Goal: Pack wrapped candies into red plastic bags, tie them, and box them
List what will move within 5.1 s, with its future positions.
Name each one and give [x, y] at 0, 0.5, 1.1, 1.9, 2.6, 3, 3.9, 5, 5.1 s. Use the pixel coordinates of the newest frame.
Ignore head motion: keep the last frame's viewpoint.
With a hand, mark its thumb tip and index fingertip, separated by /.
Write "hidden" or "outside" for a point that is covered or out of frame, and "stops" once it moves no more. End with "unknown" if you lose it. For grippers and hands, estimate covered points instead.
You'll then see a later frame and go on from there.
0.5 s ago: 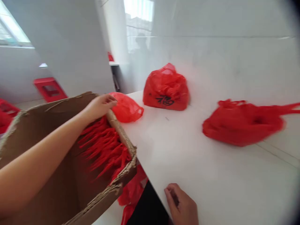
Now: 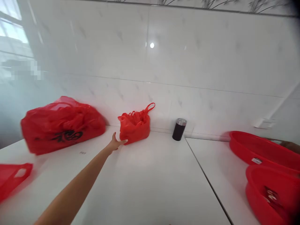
red bag stuffed with empty bags: [135, 127] [145, 131] [140, 149] [119, 123] stops
bunch of crumpled empty red bags: hidden hidden hidden [170, 147] [164, 141] stops
small red plastic bag: hidden hidden hidden hidden [194, 174] [172, 193] [189, 211] outside outside
red plastic colander basket: [277, 197] [277, 197] [277, 197] [277, 197] [277, 197] [277, 197] [277, 197] outside outside
left hand: [128, 139]/[121, 134] [139, 141]/[134, 135] [134, 154]/[132, 149] [152, 160]/[150, 151] [185, 179]/[183, 165] [164, 181]/[165, 186] [178, 202]/[180, 207] [159, 207]/[159, 208] unknown

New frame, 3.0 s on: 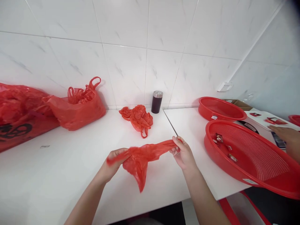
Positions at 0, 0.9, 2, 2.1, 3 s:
small red plastic bag: [141, 160] [152, 169] [165, 196] [164, 194] [160, 188]
red plastic colander basket: [251, 156] [251, 156] [252, 154] [235, 154] [200, 138]
left hand: [133, 154]/[135, 157] [144, 166]/[147, 168] [125, 176]/[127, 176] unknown
right hand: [173, 136]/[178, 145] [186, 139]/[186, 137] [219, 157]/[218, 150] [192, 146]/[193, 139] [171, 142]/[171, 132]

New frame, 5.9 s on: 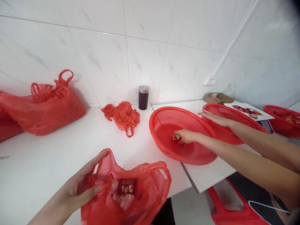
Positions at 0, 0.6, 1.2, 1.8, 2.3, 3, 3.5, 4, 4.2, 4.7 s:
small red plastic bag: [127, 191] [114, 196] [111, 194] [109, 191] [68, 182] [69, 203] [90, 181] [94, 184] [100, 178] [104, 176]
red plastic colander basket: [183, 135] [183, 135] [182, 115] [205, 105] stops
left hand: [100, 182]/[102, 154] [90, 181]/[94, 148] unknown
right hand: [180, 144]/[178, 139] [126, 160]/[123, 143] [168, 130]/[164, 123] [155, 194]/[146, 170] [145, 117]/[140, 114] [100, 141]/[100, 137] [100, 141]/[95, 134] [125, 145]/[123, 148] [136, 144]/[135, 145] [133, 127]/[133, 126]

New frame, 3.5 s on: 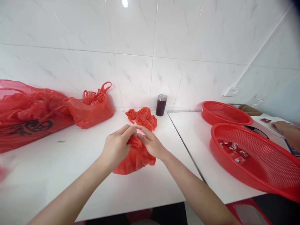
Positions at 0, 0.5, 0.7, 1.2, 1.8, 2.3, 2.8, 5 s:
small red plastic bag: [134, 157] [132, 165] [131, 165] [132, 164] [67, 162] stops
small red plastic bag: hidden hidden hidden hidden [150, 130] [152, 149] [164, 152] hidden
left hand: [124, 141]/[134, 140] [116, 152]/[122, 151] [104, 159]/[108, 162] [128, 154]/[129, 151] [123, 145]/[122, 139] [116, 152]/[119, 157] [148, 147]/[151, 147] unknown
right hand: [137, 133]/[132, 128] [152, 140]/[150, 141] [157, 142]/[156, 144] [153, 129]/[153, 128] [160, 115]/[159, 114] [186, 126]/[187, 129] [188, 135]/[186, 137] [201, 158]/[197, 146]

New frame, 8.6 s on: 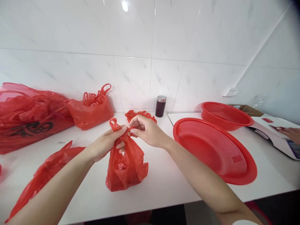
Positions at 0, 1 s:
left hand: [128, 127]/[127, 138] [105, 159]/[110, 162]
right hand: [132, 130]/[131, 127] [147, 138]/[150, 145]

